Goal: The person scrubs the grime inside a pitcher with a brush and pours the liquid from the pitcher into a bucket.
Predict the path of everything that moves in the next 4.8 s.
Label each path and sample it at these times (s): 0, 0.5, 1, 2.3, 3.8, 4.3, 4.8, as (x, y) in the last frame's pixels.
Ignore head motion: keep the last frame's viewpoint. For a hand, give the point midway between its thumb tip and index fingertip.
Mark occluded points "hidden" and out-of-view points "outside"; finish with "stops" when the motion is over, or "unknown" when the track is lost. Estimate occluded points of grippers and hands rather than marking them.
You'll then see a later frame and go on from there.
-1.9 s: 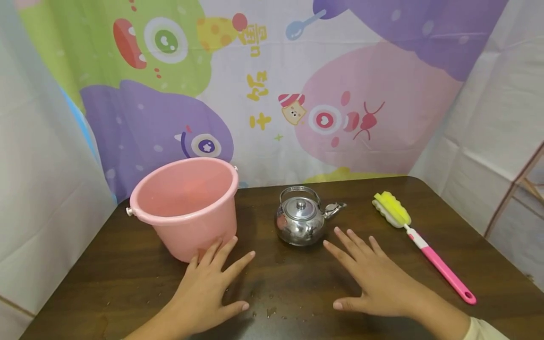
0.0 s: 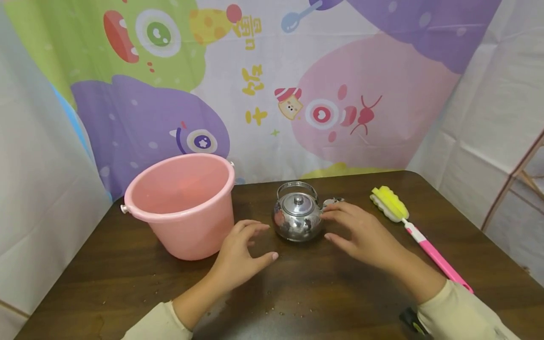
round steel teapot lid: (298, 203) (298, 203) (298, 203) (294, 204) (311, 210) (330, 222) (344, 233)
left hand: (270, 238) (278, 229) (280, 220) (284, 207) stops
right hand: (318, 224) (314, 218) (308, 213) (290, 202) (308, 207) (324, 219) (337, 229)

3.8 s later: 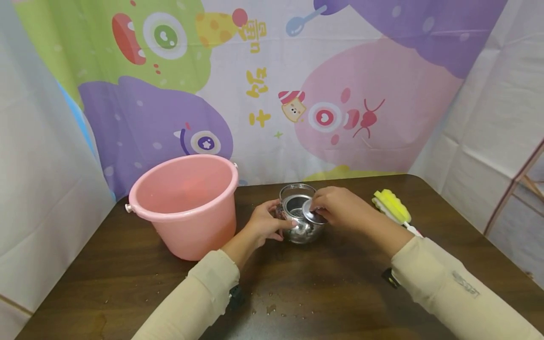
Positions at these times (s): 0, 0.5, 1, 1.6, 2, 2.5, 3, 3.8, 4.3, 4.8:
round steel teapot lid: (314, 212) (333, 223) (347, 235) (362, 247) (367, 249) (368, 254) stops
right hand: (311, 208) (327, 221) (340, 231) (354, 242) (357, 244) (350, 239) (325, 223) (293, 212) stops

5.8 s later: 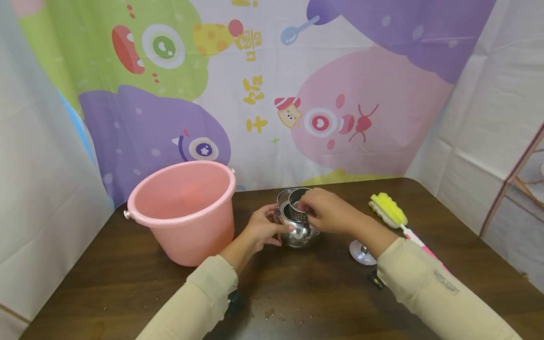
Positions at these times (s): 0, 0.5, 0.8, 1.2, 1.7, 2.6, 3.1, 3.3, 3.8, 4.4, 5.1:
steel tea strainer basket: (300, 201) (312, 214) (322, 229) (328, 241) (330, 256) stops
pink-handled sponge brush: (414, 238) (414, 238) (414, 238) (414, 238) (414, 238) (414, 238) (414, 238) (414, 238) (417, 243) (403, 242) (395, 225)
right hand: (301, 211) (315, 226) (323, 238) (330, 248) (334, 259) (342, 249) (378, 239) (389, 240) (405, 242) (393, 241) (378, 223)

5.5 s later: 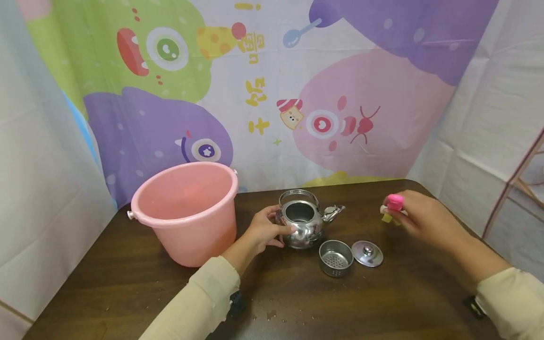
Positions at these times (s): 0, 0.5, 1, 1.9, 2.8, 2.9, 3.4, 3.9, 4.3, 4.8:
pink-handled sponge brush: (393, 208) (385, 190) (367, 170) (317, 161) (301, 182) (301, 183) (302, 187) (304, 181) (301, 181) (303, 185)
right hand: (378, 208) (372, 193) (350, 174) (304, 162) (292, 184) stops

